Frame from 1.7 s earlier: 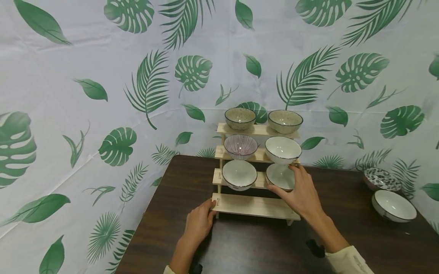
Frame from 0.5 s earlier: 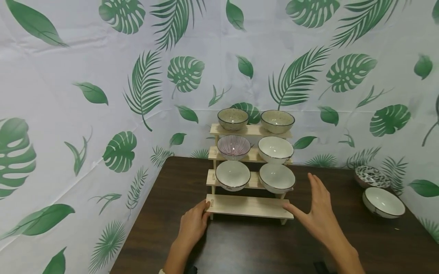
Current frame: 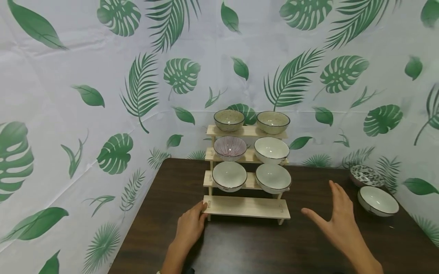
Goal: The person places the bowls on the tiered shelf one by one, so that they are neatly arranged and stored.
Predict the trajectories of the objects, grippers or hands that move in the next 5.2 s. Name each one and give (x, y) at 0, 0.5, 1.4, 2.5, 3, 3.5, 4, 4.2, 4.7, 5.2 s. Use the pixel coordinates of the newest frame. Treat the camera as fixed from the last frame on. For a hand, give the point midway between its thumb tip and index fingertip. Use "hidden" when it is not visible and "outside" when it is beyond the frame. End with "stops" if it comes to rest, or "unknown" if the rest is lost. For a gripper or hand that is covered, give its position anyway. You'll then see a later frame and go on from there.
white bowl with dark rim: (378, 202) (378, 202) (378, 202) (375, 199) (374, 198) (372, 200) (364, 200) (363, 200) (360, 202) (360, 207)
right hand: (320, 194) (344, 191) (375, 197) (381, 197) (380, 197) (376, 197) (369, 196) (368, 195) (365, 197) (364, 202)

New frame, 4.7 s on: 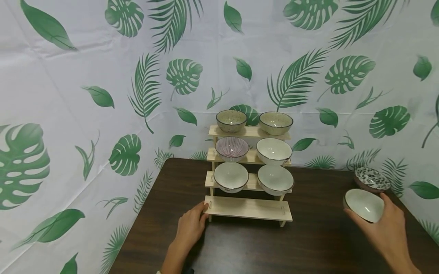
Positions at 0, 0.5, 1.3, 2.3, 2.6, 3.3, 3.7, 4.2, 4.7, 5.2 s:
white bowl with dark rim: (364, 206) (363, 212) (350, 218) (317, 222) (306, 221) (283, 217) (273, 215) (261, 217) (249, 215) (240, 214)
right hand: (370, 200) (368, 206) (354, 212) (317, 216) (305, 215) (283, 212) (272, 212) (259, 214) (246, 213) (237, 212)

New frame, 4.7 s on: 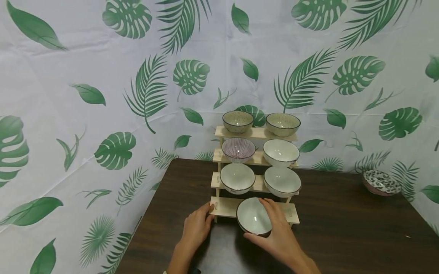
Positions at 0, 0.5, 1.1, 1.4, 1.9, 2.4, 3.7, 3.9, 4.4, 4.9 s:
white bowl with dark rim: (255, 217) (246, 215) (237, 212) (235, 210) stops
right hand: (253, 214) (244, 213) (235, 211) (233, 210) (231, 210) (230, 209) (310, 217) (329, 205) (360, 185) (377, 181)

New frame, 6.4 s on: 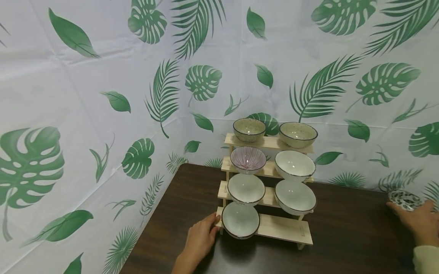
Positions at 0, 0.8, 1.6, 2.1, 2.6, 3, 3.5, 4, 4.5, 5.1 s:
floral patterned bowl: (405, 201) (396, 213) (379, 223) (374, 221) (369, 226) (363, 230) (362, 237) (363, 245) (355, 255) (336, 261)
right hand: (415, 204) (403, 212) (383, 215) (377, 214) (372, 216) (364, 219) (361, 224) (361, 231) (354, 240) (335, 246)

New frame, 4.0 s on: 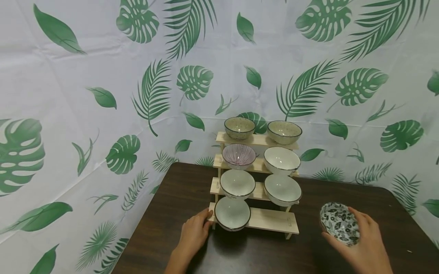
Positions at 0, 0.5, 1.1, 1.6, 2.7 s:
floral patterned bowl: (340, 225) (335, 231) (319, 239) (302, 237) hidden
right hand: (340, 218) (334, 226) (318, 232) (298, 231) unknown

